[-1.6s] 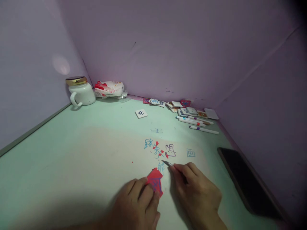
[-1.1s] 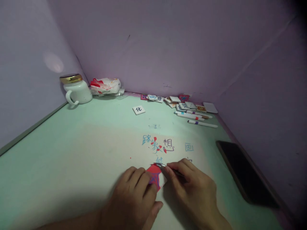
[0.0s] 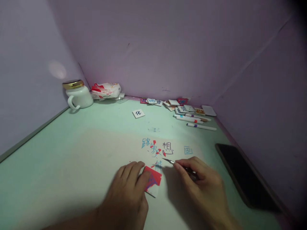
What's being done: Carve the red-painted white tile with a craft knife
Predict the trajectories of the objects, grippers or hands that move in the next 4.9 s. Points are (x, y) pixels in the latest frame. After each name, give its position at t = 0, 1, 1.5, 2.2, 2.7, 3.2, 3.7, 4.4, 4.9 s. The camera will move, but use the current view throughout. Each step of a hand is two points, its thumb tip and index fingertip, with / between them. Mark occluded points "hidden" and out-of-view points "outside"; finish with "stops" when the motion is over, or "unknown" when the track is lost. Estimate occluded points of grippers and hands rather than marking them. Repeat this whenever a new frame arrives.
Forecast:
craft knife: (175, 164) (167, 176) (166, 176) (171, 172) (169, 175) (164, 175) (163, 172) (167, 176) (165, 175)
left hand: (138, 191)/(151, 178) (146, 185)/(153, 174) (144, 186)/(154, 180) (153, 191)/(152, 177) (149, 190)/(155, 186) (148, 191)/(155, 191) (148, 193)/(156, 192) (151, 196)/(157, 187) (152, 197)/(156, 185)
right hand: (177, 165)/(174, 167) (172, 179)/(169, 179) (172, 177)/(169, 182) (176, 173)/(174, 175) (174, 177)/(171, 179) (170, 175)/(166, 180) (169, 171)/(166, 175) (172, 177)/(170, 179) (169, 176)/(167, 178)

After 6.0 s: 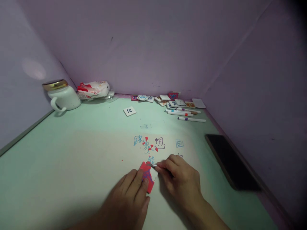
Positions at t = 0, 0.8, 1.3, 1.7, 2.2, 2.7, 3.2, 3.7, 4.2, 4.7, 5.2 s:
craft knife: (156, 166) (160, 169) (156, 168) (155, 167) (156, 166) (164, 160) (152, 170) (151, 170) (161, 159) (159, 166) (153, 168)
left hand: (144, 196)/(148, 181) (150, 190)/(145, 178) (144, 185)/(146, 181) (143, 185)/(147, 179) (142, 185)/(146, 182) (143, 188)/(143, 179) (140, 192)/(146, 185) (141, 187)/(147, 186) (140, 186)/(147, 187) (141, 189)/(148, 187) (145, 192)/(151, 182)
right hand: (159, 164)/(158, 167) (162, 169)/(161, 173) (158, 168)/(158, 171) (157, 166)/(157, 169) (160, 163)/(159, 166) (167, 161)/(166, 163) (158, 171)/(155, 171) (155, 173)/(154, 174) (163, 161)/(163, 161) (164, 167)/(163, 169) (159, 167)/(158, 172)

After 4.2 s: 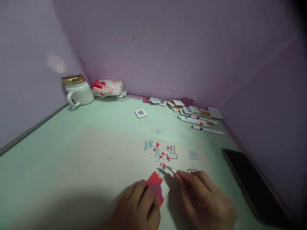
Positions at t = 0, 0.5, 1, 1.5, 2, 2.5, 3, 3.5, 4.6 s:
craft knife: (174, 171) (172, 179) (165, 180) (177, 173) (165, 179) (175, 169) (168, 182) (179, 171) (172, 185)
left hand: (150, 198)/(157, 200) (152, 203)/(159, 202) (158, 209)/(163, 197) (156, 210)/(162, 203) (156, 209)/(163, 198) (153, 209)/(159, 203) (151, 208)/(159, 199) (150, 208)/(158, 202) (157, 203)/(160, 199)
right hand: (178, 175)/(177, 174) (178, 182)/(175, 183) (172, 180)/(169, 185) (181, 173)/(179, 174) (171, 177)/(167, 181) (179, 171)/(178, 172) (174, 181)/(170, 184) (184, 172)/(182, 174) (179, 187)/(172, 184)

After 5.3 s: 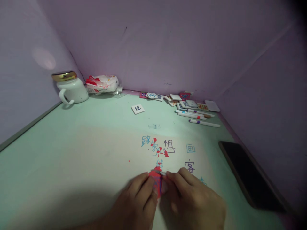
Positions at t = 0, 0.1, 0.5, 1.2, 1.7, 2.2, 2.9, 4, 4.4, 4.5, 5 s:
red-painted white tile: (156, 182) (156, 183) (158, 183) (155, 182) (157, 183) (156, 183) (157, 185) (159, 186) stops
craft knife: (164, 174) (162, 170) (170, 173) (160, 178) (172, 164) (161, 177) (175, 161) (206, 165) (193, 161) (192, 160) (202, 159)
left hand: (150, 199)/(157, 193) (150, 199)/(157, 193) (151, 200)/(158, 195) (152, 207)/(158, 202) (152, 204)/(158, 203) (151, 204)/(158, 202) (155, 213)/(162, 204) (156, 193)/(156, 193) (157, 195)/(155, 199) (159, 196)/(154, 197) (159, 194)/(153, 191)
right hand: (172, 174)/(168, 183) (170, 172)/(168, 181) (177, 175)/(174, 176) (168, 176)/(167, 186) (176, 165)/(175, 167) (167, 177)/(166, 182) (180, 163)/(179, 164) (194, 159)/(192, 173) (186, 154)/(185, 156) (185, 154)/(185, 157) (190, 153)/(189, 154)

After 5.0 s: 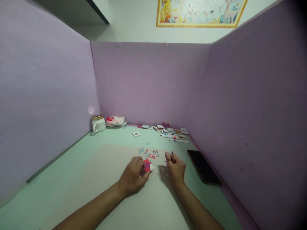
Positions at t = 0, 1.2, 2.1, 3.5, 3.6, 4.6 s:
red-painted white tile: (148, 166) (147, 164) (180, 156) (143, 169) stops
craft knife: (173, 157) (172, 159) (191, 161) (151, 160) (152, 161) (151, 164)
small white tile with a written character: (136, 134) (136, 134) (136, 134) (136, 134) (136, 133) (134, 126)
red paint shavings: (150, 155) (150, 155) (149, 147) (117, 136) (122, 135) (122, 135)
left hand: (148, 170)/(145, 169) (145, 167)/(144, 167) (157, 174)/(162, 164) (133, 141)/(132, 137) (136, 136)/(134, 133) (135, 126)/(134, 124)
right hand: (165, 153)/(166, 156) (166, 154)/(168, 163) (182, 154)/(183, 161) (146, 162)/(152, 169) (144, 165)/(151, 170) (148, 168)/(153, 171)

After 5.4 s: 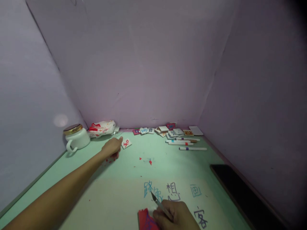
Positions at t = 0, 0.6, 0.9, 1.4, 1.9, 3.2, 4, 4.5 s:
red-painted white tile: (148, 222) (149, 224) (159, 215) (160, 215) (162, 215) (162, 214) (163, 216) (161, 218)
craft knife: (162, 207) (163, 208) (172, 200) (170, 196) (174, 202) (170, 206) (174, 197) (173, 205)
small white tile with a written character: (126, 143) (140, 139) stops
left hand: (124, 143)/(122, 143) (140, 139)/(137, 136) (149, 183)/(147, 180) outside/(167, 229) outside/(169, 228) outside/(167, 229) outside (157, 228)/(156, 213)

